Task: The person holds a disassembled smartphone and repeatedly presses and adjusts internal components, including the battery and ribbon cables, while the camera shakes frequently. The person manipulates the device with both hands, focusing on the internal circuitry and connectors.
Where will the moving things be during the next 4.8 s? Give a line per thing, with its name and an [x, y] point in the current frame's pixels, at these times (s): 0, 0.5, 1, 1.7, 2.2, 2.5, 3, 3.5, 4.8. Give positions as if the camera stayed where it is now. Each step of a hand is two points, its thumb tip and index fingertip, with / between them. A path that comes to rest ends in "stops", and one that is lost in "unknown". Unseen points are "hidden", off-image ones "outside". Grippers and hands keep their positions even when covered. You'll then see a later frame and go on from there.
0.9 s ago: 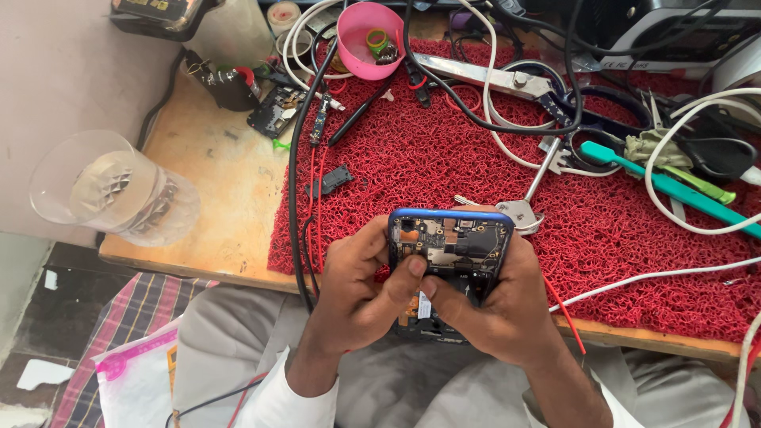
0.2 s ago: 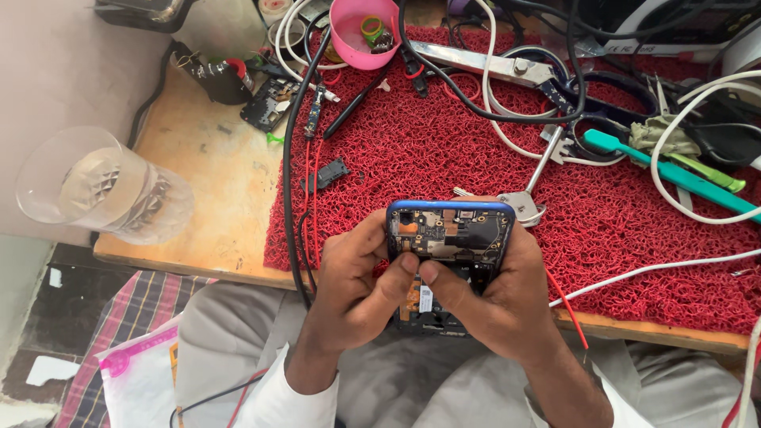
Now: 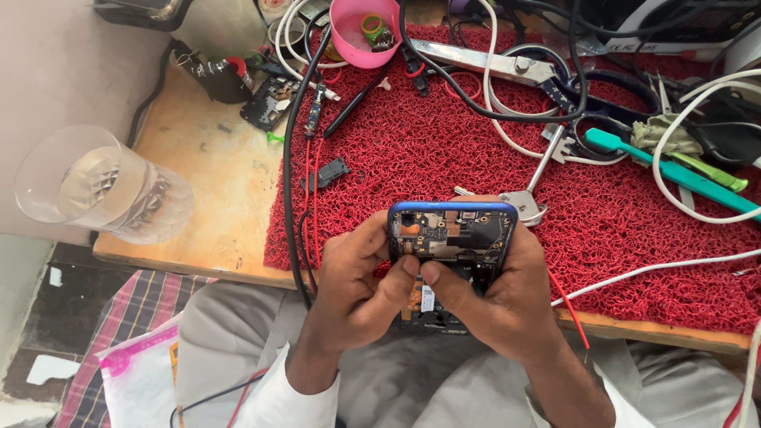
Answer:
blue smartphone with exposed circuitry: [448, 265] [442, 264] [438, 265] [430, 270] [431, 272] [440, 270] [444, 266] [440, 268] [437, 267]
left hand: [408, 258]/[424, 224] [412, 252]/[423, 222] [408, 254]/[420, 227] [396, 273]/[413, 234] [399, 266]/[411, 247] [418, 261]/[421, 208] [421, 258]/[410, 185] [421, 263]/[411, 204] [415, 258]/[415, 201]
right hand: [431, 269]/[443, 223] [425, 275]/[439, 217] [421, 276]/[434, 220] [412, 281]/[432, 222] [414, 280]/[430, 222] [425, 276]/[445, 212] [434, 277]/[451, 207] [427, 279]/[444, 208] [417, 276]/[434, 209]

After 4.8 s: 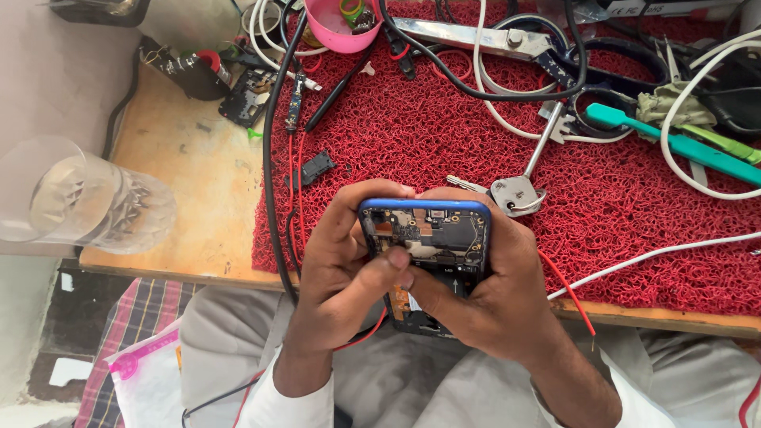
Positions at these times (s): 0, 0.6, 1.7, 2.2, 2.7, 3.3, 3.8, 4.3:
blue smartphone with exposed circuitry: [426, 264] [422, 267] [433, 276] [437, 283] [438, 284] [439, 269] stops
left hand: [402, 255]/[399, 194] [392, 277]/[402, 193] [403, 306]/[406, 222] [415, 308]/[407, 236] [424, 303]/[411, 246] [401, 297]/[400, 218] [402, 296]/[407, 220] [405, 275]/[406, 214]
right hand: [405, 275]/[420, 202] [397, 279]/[415, 212] [408, 288]/[422, 210] [413, 304]/[422, 224] [402, 301]/[427, 228] [406, 285]/[415, 229] [427, 293]/[426, 223] [448, 299]/[444, 206]

